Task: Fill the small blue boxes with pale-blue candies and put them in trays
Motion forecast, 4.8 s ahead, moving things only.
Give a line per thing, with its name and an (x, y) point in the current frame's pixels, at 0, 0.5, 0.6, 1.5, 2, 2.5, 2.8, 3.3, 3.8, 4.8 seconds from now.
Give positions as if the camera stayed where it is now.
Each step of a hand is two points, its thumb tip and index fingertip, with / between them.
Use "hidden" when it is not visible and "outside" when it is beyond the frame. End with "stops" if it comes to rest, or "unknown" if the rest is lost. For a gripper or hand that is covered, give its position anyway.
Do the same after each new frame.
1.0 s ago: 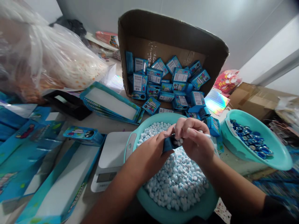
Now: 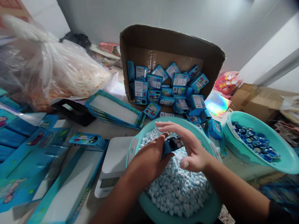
small blue candy box: (170, 146) (171, 145) (171, 145) (166, 145) (169, 143) (169, 146) (168, 144) (169, 144) (166, 146) (164, 147)
handful of pale-blue candies: hidden hidden hidden hidden hidden hidden (173, 163) (189, 160) (181, 131) (180, 131)
left hand: (171, 153)/(169, 140) (172, 151)/(169, 139) (172, 152)/(169, 140) (171, 150)/(170, 141) (170, 149)/(166, 138) (168, 150)/(166, 139) (168, 148)/(164, 138) (168, 150)/(166, 139) (165, 151)/(169, 138) (169, 150)/(172, 136)
right hand: (181, 170)/(159, 131) (185, 129)/(180, 125) (184, 136)/(180, 135) (175, 139)/(172, 143) (185, 139)/(182, 140) (172, 191)/(173, 160) (170, 180)/(168, 162) (176, 168)/(174, 162) (174, 120)/(173, 124) (177, 119)/(178, 123)

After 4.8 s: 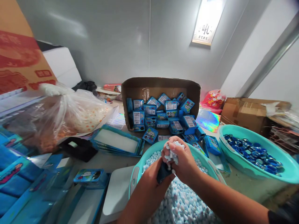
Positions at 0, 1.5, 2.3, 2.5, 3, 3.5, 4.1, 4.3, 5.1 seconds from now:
small blue candy box: (164, 172) (164, 171) (161, 166) (159, 164) (159, 162) (158, 163) (161, 161) (159, 163) (159, 168)
left hand: (169, 174)/(170, 159) (170, 173)/(169, 160) (168, 168)/(162, 154) (164, 166)/(159, 160) (162, 163)/(159, 161) (166, 162)/(158, 155) (164, 163)/(154, 152) (165, 165)/(158, 153) (166, 166)/(161, 155)
right hand: (168, 144)/(170, 146) (170, 150)/(171, 154) (167, 154)/(168, 156) (168, 157)/(165, 156) (169, 153)/(164, 158) (164, 160)/(159, 163) (166, 147)/(161, 153) (168, 151)/(164, 153) (158, 160)/(157, 161)

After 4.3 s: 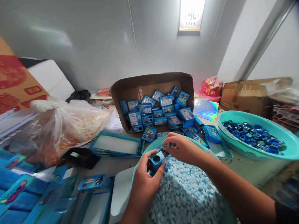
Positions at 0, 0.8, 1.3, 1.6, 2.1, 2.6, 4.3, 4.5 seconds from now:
small blue candy box: (157, 161) (157, 165) (139, 157) (122, 170) (120, 182) (120, 182) (140, 157) (139, 156)
left hand: (162, 162)/(155, 151) (163, 163)/(158, 152) (145, 158)/(136, 151) (124, 172)/(116, 176) (94, 178)/(97, 177) (95, 178)/(93, 177) (148, 165)/(158, 156) (144, 165)/(151, 154)
right hand: (164, 148)/(161, 150) (154, 158)/(153, 159) (161, 140)/(160, 146) (155, 185)/(157, 171) (164, 173)/(163, 173) (161, 160)/(162, 162) unknown

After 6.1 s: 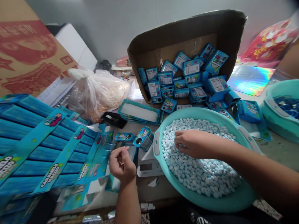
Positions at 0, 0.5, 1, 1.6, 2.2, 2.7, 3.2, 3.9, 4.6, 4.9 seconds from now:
small blue candy box: (143, 139) (145, 138) (150, 136) (145, 136) (139, 140) (140, 141) (140, 141) (119, 148) (125, 145) (126, 137)
left hand: (124, 150)/(125, 149) (146, 146)/(143, 138) (150, 145)/(159, 137) (149, 143)/(143, 140) (139, 144)/(131, 134) (127, 145)/(125, 139) (132, 144)/(126, 138) (122, 146)/(115, 147) (131, 142)/(122, 143) (136, 139)/(129, 138)

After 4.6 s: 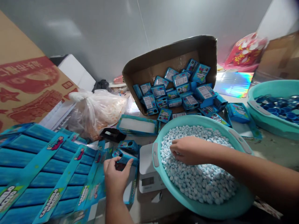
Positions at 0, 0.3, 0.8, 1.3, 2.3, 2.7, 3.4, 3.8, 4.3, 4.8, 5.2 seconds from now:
small blue candy box: (125, 160) (126, 152) stops
small blue candy box: (164, 116) (164, 116) (162, 116) (161, 106) (167, 131) (171, 131) (170, 130) (163, 129) (171, 131) (176, 137) (177, 137)
handful of pale-blue candies: hidden hidden hidden hidden hidden hidden hidden (186, 136) (196, 133) (186, 119) (182, 121)
left hand: (131, 156)/(122, 158) (136, 152)/(129, 152) (137, 154)/(131, 160) (133, 157)/(131, 159) (178, 136)/(168, 132) (178, 137)/(169, 132) (175, 138)/(167, 130) (172, 134)/(161, 129) (174, 138)/(168, 129) (178, 145)/(175, 134) (181, 143)/(177, 129)
right hand: (177, 154)/(179, 157) (178, 155)/(179, 158) (161, 124)/(162, 109) (160, 117)/(158, 103) (185, 160)/(179, 133) (183, 153)/(178, 137) (179, 133)/(176, 140) (180, 126)/(178, 136) (192, 118)/(194, 123) (187, 104)/(187, 110) (182, 103)/(184, 112)

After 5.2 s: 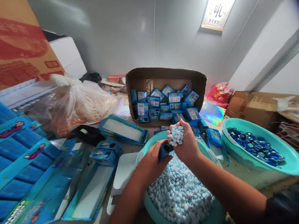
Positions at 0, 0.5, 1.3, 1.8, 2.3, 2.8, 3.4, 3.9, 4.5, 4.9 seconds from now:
handful of pale-blue candies: (176, 135) (175, 137) (176, 137) (175, 138) (174, 139) (174, 140) (173, 139) (173, 144) (173, 146) (170, 144)
right hand: (179, 118)/(179, 126) (178, 120)/(178, 128) (180, 120)/(179, 129) (179, 121)/(178, 131) (177, 122)/(178, 134) (177, 124)/(176, 132) (176, 126)/(174, 130) (178, 125)/(173, 135) (180, 128)/(175, 141) (175, 131)/(168, 140)

